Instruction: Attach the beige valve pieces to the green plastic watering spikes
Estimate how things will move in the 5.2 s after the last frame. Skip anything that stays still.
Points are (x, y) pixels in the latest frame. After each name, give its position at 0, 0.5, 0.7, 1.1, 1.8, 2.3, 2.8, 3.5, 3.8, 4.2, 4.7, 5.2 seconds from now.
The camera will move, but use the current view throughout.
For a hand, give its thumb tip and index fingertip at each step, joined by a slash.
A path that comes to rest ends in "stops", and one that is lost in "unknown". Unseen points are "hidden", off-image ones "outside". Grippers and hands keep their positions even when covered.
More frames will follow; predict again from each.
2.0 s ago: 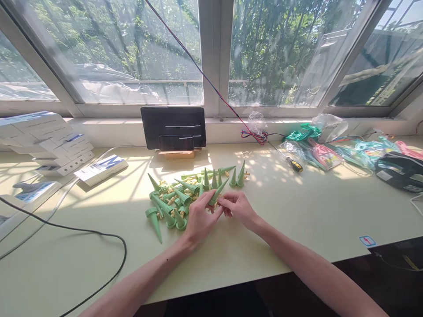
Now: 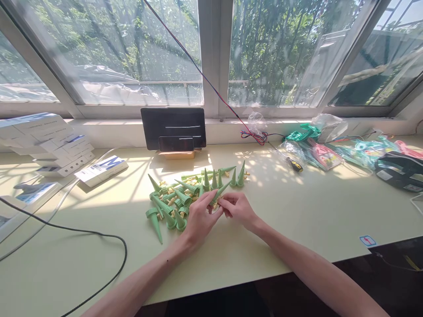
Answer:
right hand: (218, 199)/(220, 210) (218, 199)/(219, 211) (219, 200)/(220, 211) (218, 199)/(220, 210) (219, 200)/(224, 213) (217, 200)/(220, 211) (219, 200)/(224, 213) (218, 200)/(220, 211) (218, 200)/(222, 212) (219, 199)/(226, 213) (219, 195)/(224, 211) (225, 189)/(223, 206)

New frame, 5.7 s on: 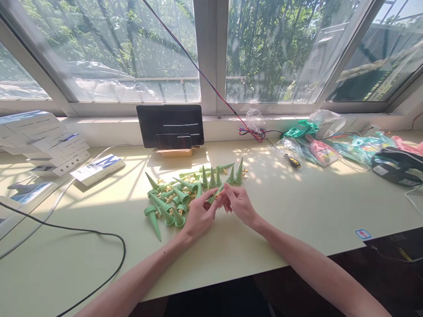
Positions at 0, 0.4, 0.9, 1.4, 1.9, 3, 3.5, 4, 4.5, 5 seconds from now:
green plastic watering spike: (217, 193) (219, 191) (225, 194) (227, 206) stops
left hand: (222, 199)/(222, 191) (221, 199)/(221, 191) (222, 205)/(224, 191) (214, 198)/(217, 194) (212, 197)/(217, 196) (210, 195)/(216, 194) (217, 200)/(219, 200) stops
right hand: (225, 184)/(220, 202) (229, 180)/(225, 195) (229, 178)/(236, 190) (225, 188)/(231, 197) (224, 190)/(224, 196) (235, 180)/(237, 188) (240, 186)/(241, 193) (240, 188)/(238, 193) (238, 189)/(237, 194) (237, 189)/(237, 194)

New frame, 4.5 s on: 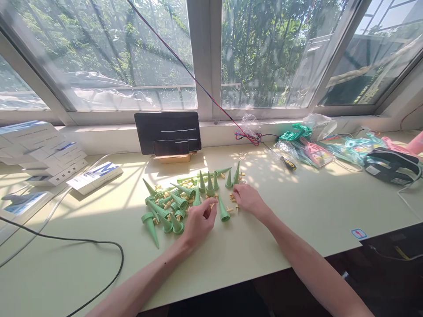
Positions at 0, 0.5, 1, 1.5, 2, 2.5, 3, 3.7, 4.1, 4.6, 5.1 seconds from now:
small beige valve piece: (232, 196) (232, 195) (233, 193) (234, 189) (219, 194) (217, 196) (214, 197) (216, 195) (217, 194) (221, 188) (232, 180)
left hand: (215, 207)/(218, 206) (215, 207)/(218, 206) (215, 207)/(218, 207) (215, 207)/(218, 207) (216, 203)/(217, 199) (216, 202)/(217, 204) (215, 200)/(215, 204) (213, 200)/(214, 208) (214, 202)/(213, 209) (217, 203)/(216, 210) (226, 213)/(227, 210)
right hand: (236, 193)/(236, 198) (235, 193)/(236, 198) (235, 192)/(236, 197) (236, 190)/(237, 194) (221, 193)/(222, 196) (218, 196)/(219, 201) (216, 201)/(212, 202) (219, 196)/(217, 198) (220, 196)/(217, 198) (224, 190)/(222, 190) (232, 181)/(232, 183)

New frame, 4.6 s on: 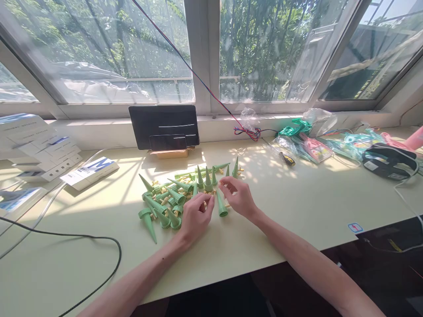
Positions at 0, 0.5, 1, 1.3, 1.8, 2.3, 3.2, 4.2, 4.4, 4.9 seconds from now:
green plastic watering spike: (221, 206) (221, 205) (219, 205) (219, 206) (219, 207) (219, 210) (206, 191) (202, 187) stops
small beige valve piece: (219, 183) (230, 176) (226, 180) (225, 180) (225, 179) (226, 179) (225, 177) (219, 184) (218, 186) (215, 189)
left hand: (214, 199)/(213, 205) (224, 208)/(224, 205) (225, 211)/(225, 206) (226, 211)/(225, 209) (226, 213)/(226, 206) (224, 218)/(225, 210) (213, 199)/(208, 180) (209, 195)/(200, 181) (210, 195)/(201, 182) (212, 195)/(209, 190)
right hand: (221, 186)/(220, 186) (229, 177)/(230, 178) (224, 182)/(223, 183) (224, 181)/(224, 183) (224, 182)/(223, 184) (224, 181)/(224, 183) (226, 179)/(223, 180) (221, 186)/(219, 188) (220, 187)/(217, 190) (218, 189)/(217, 191)

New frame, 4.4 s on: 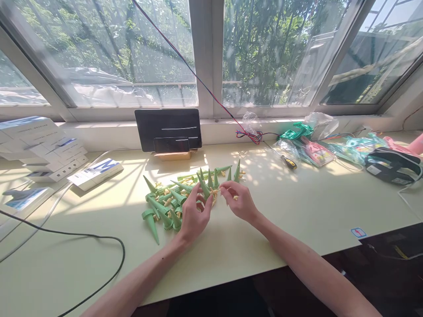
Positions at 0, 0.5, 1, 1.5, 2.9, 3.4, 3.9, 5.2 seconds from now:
small beige valve piece: (220, 188) (218, 191) (215, 194) stops
left hand: (212, 197)/(204, 184) (214, 197)/(211, 192) (213, 193)/(212, 199) (213, 194)/(214, 197) (213, 193)/(212, 199) stops
right hand: (222, 189)/(220, 192) (221, 191)/(219, 193) (218, 193)/(218, 196) (216, 197)/(215, 198) (215, 199)/(215, 199) (214, 199)/(214, 200) (214, 199)/(215, 202) (214, 198)/(216, 206)

